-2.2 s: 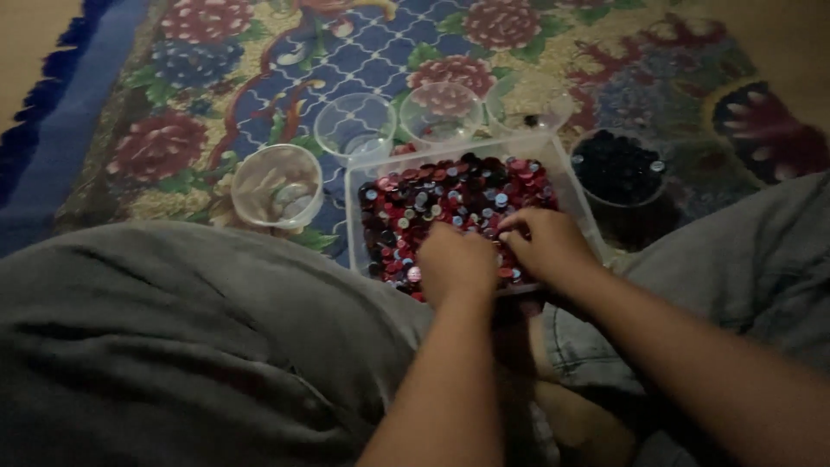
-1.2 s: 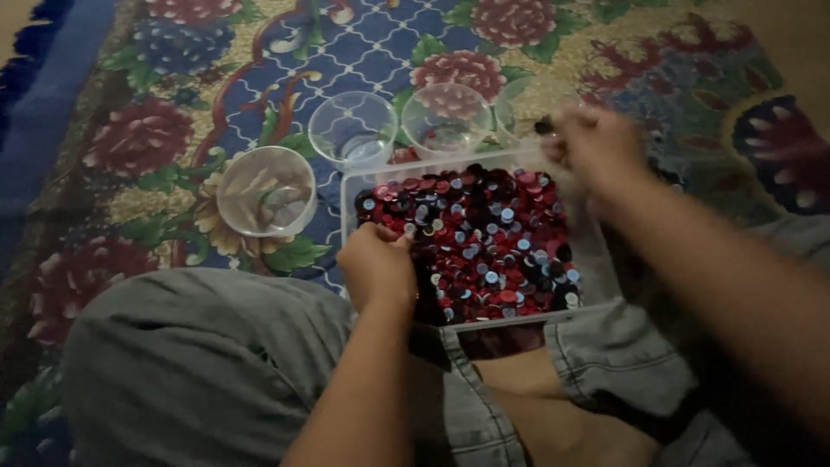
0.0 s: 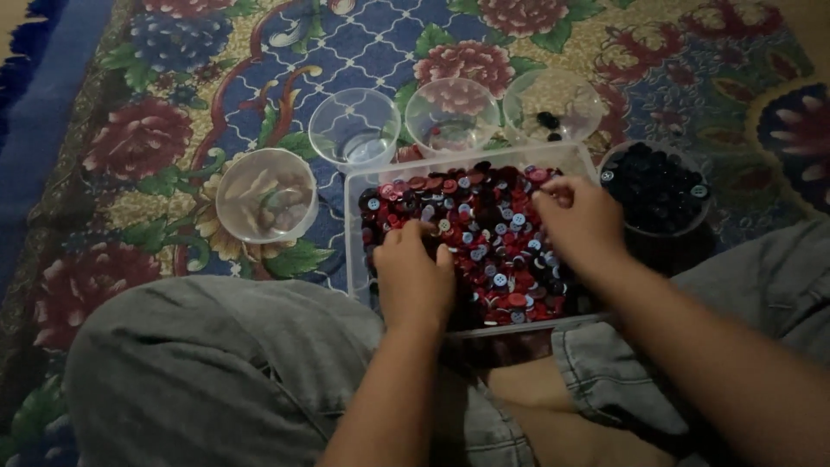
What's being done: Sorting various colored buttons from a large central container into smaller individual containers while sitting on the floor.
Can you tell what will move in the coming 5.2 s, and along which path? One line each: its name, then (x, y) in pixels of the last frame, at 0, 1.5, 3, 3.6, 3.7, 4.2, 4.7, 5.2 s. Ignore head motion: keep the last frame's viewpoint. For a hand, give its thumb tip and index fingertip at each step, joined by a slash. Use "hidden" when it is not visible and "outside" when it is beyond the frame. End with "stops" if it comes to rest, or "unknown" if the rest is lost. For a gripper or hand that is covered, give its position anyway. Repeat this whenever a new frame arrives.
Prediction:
black button: hidden (542, 128) (520, 129) stops
left hand: (440, 250)/(432, 234) (468, 248)/(467, 205) (434, 236)/(414, 247) (430, 254)/(436, 250) (430, 263)/(438, 255) (438, 264)/(432, 253) (437, 267)/(433, 256) (406, 234)/(406, 225)
right hand: (536, 204)/(544, 199) (548, 148)/(549, 130) (483, 286)/(483, 266) (478, 366)/(460, 294) (487, 334)/(464, 286) (486, 330)/(462, 306) (481, 332)/(472, 317) (493, 221)/(484, 198)

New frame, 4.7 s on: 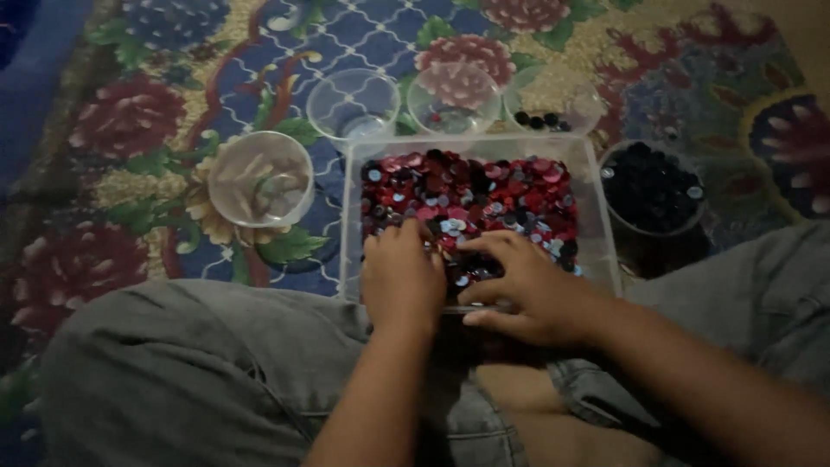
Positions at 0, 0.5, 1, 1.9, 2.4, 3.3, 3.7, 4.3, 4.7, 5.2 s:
black button: hidden hidden hidden hidden hidden (506, 204) (544, 91) hidden hidden hidden
left hand: (430, 256)/(426, 246) (400, 223)/(399, 214) (411, 221)/(405, 214) (468, 233)/(469, 213) (461, 232)/(460, 218) (479, 225)/(480, 212) (429, 209)/(423, 188) (485, 256)/(469, 202) (436, 232)/(440, 207) (441, 247)/(447, 226)
right hand: (472, 322)/(463, 307) (486, 214)/(478, 191) (485, 230)/(483, 210) (510, 234)/(513, 224) (516, 219)/(523, 211) (504, 204)/(501, 198) (548, 134)/(556, 126) (460, 226)/(462, 186) (484, 212)/(494, 192) (527, 233)/(525, 212)

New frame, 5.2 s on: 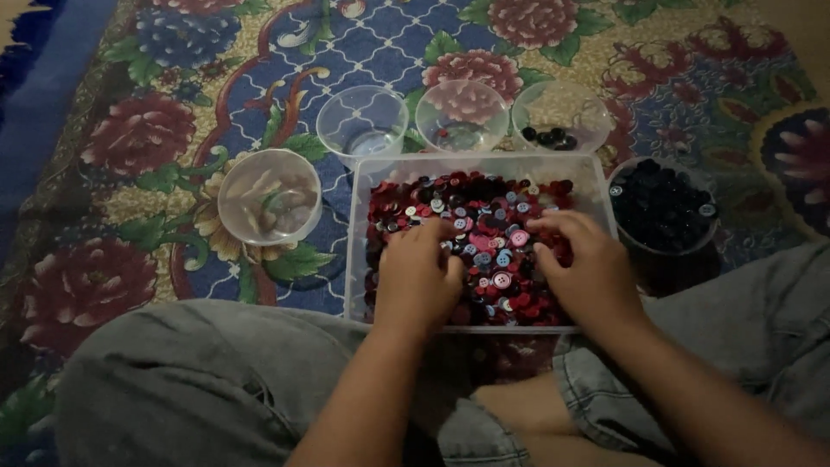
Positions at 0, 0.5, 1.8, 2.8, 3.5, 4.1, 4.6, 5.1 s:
left hand: (450, 260)/(455, 238) (458, 266)/(454, 263) (494, 269)/(496, 248) (493, 278)/(489, 253) (439, 249)/(431, 229) (461, 217)/(458, 204) (456, 246)/(453, 238) (462, 229)/(459, 227)
right hand: (537, 246)/(535, 225) (549, 253)/(535, 241) (515, 259)/(514, 251) (517, 207)/(521, 199) (510, 226)/(503, 209) (481, 216)/(476, 206) (508, 237)/(523, 231) (578, 130)/(593, 114)

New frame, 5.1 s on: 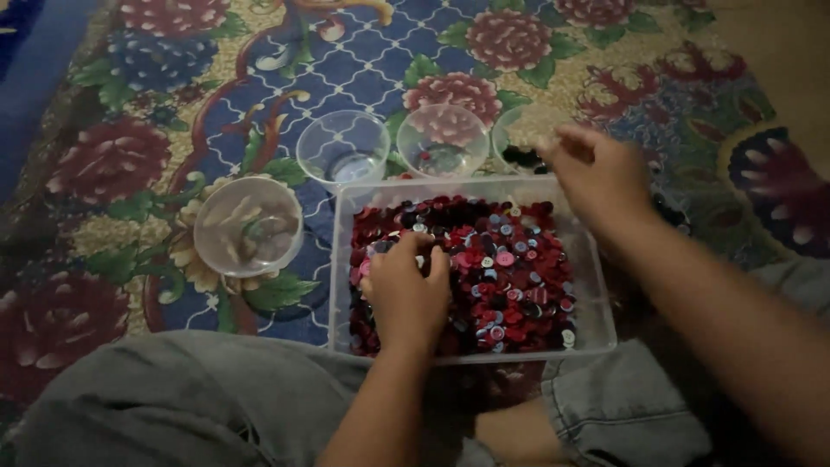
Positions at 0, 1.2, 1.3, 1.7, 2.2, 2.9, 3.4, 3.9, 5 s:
left hand: (437, 251)/(434, 248) (417, 252)/(417, 237) (411, 252)/(412, 241) (411, 255)/(412, 245) (417, 249)/(417, 235) (455, 235)/(462, 233) (457, 243)/(453, 239) (480, 220)/(472, 214) (424, 224)/(405, 209)
right hand: (546, 150)/(560, 134) (449, 273)/(447, 242) (459, 276)/(447, 273) (471, 234)/(474, 213) (502, 226)/(503, 217) (539, 258)/(522, 243) (538, 238)/(531, 222) (546, 209)/(548, 188) (505, 238)/(514, 234)

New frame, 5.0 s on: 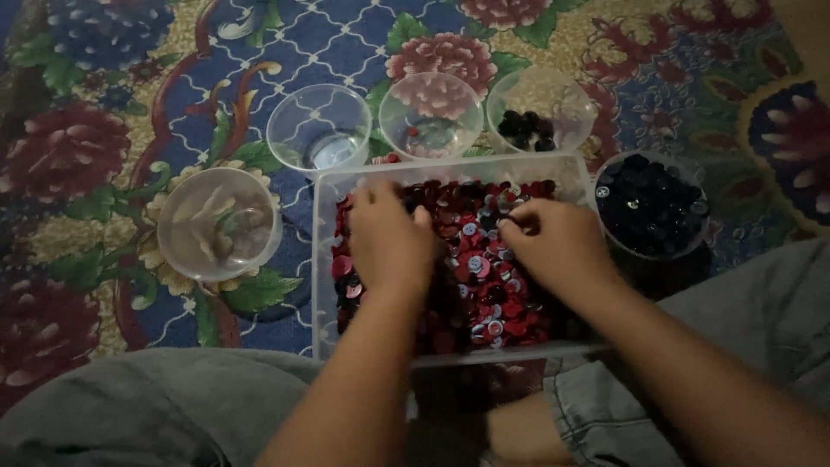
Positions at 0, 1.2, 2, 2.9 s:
left hand: (418, 213)/(397, 197) (448, 247)/(447, 244) (430, 223)/(440, 213) (456, 254)/(459, 249)
right hand: (507, 228)/(517, 223) (472, 265)/(463, 243) (555, 174)/(550, 147) (494, 251)/(490, 235)

